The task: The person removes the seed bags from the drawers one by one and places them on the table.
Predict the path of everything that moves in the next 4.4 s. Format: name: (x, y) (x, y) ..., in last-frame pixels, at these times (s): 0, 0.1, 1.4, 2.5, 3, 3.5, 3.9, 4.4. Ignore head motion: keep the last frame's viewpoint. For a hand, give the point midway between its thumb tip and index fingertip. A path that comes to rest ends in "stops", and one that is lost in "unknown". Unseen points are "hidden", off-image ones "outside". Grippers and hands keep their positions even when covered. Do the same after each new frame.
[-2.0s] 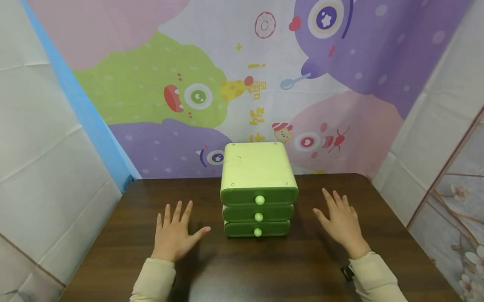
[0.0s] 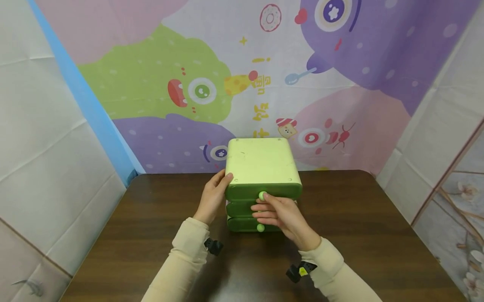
green top drawer with round knob: (263, 191) (263, 191) (264, 201) (266, 226) (267, 234) (267, 240) stops
right hand: (255, 195) (255, 195) (256, 207) (256, 232) (257, 239) (257, 246) (257, 246) (261, 253)

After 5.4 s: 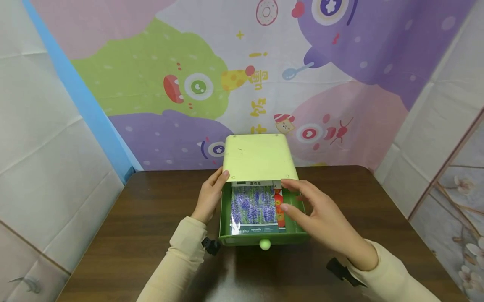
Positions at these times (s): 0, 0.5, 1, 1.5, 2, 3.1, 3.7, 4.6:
right hand: (276, 193) (259, 197) (253, 200) (253, 203) (254, 204) (260, 194) (264, 191) (268, 195)

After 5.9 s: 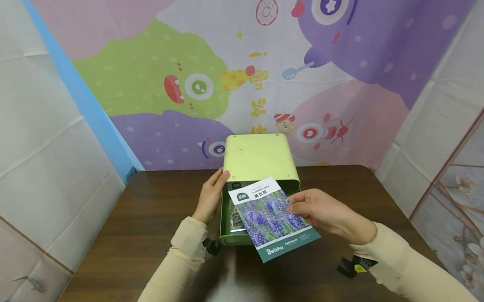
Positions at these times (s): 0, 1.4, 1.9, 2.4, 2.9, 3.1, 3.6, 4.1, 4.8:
purple lavender seed packet: (271, 218) (328, 161) (322, 177) (317, 186) (315, 192) stops
right hand: (279, 207) (335, 164) (328, 178) (322, 188) (319, 192) (319, 193) (321, 196) (320, 197) (318, 185)

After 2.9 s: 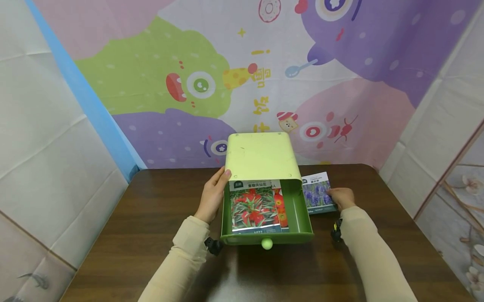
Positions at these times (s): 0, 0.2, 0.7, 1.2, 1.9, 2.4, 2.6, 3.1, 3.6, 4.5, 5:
right hand: (322, 191) (321, 192) (323, 196) (323, 197) (321, 184) (317, 163) (306, 161) (269, 193) (254, 205) (253, 203) (256, 195)

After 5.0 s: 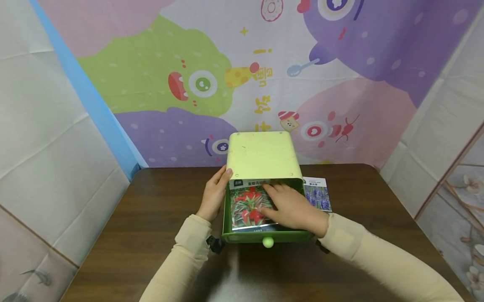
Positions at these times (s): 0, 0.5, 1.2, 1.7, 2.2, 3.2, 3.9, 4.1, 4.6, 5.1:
red flower and green leaf seed packet: (253, 206) (253, 206) (253, 205) (252, 205) (253, 205) (264, 205) (274, 215) (283, 194) (322, 158) (333, 171)
right hand: (257, 194) (261, 187) (266, 185) (265, 199) (269, 202) (276, 200) (283, 205) (294, 187) (330, 159) unknown

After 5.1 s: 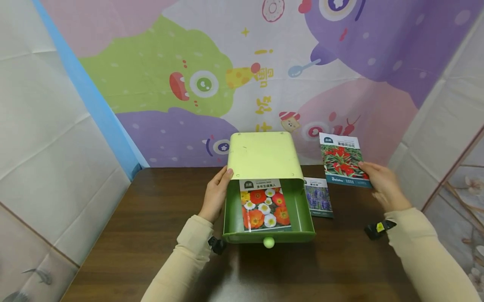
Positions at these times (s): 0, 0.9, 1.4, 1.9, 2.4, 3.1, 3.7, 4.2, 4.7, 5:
red flower and green leaf seed packet: (338, 178) (346, 187) (344, 194) stops

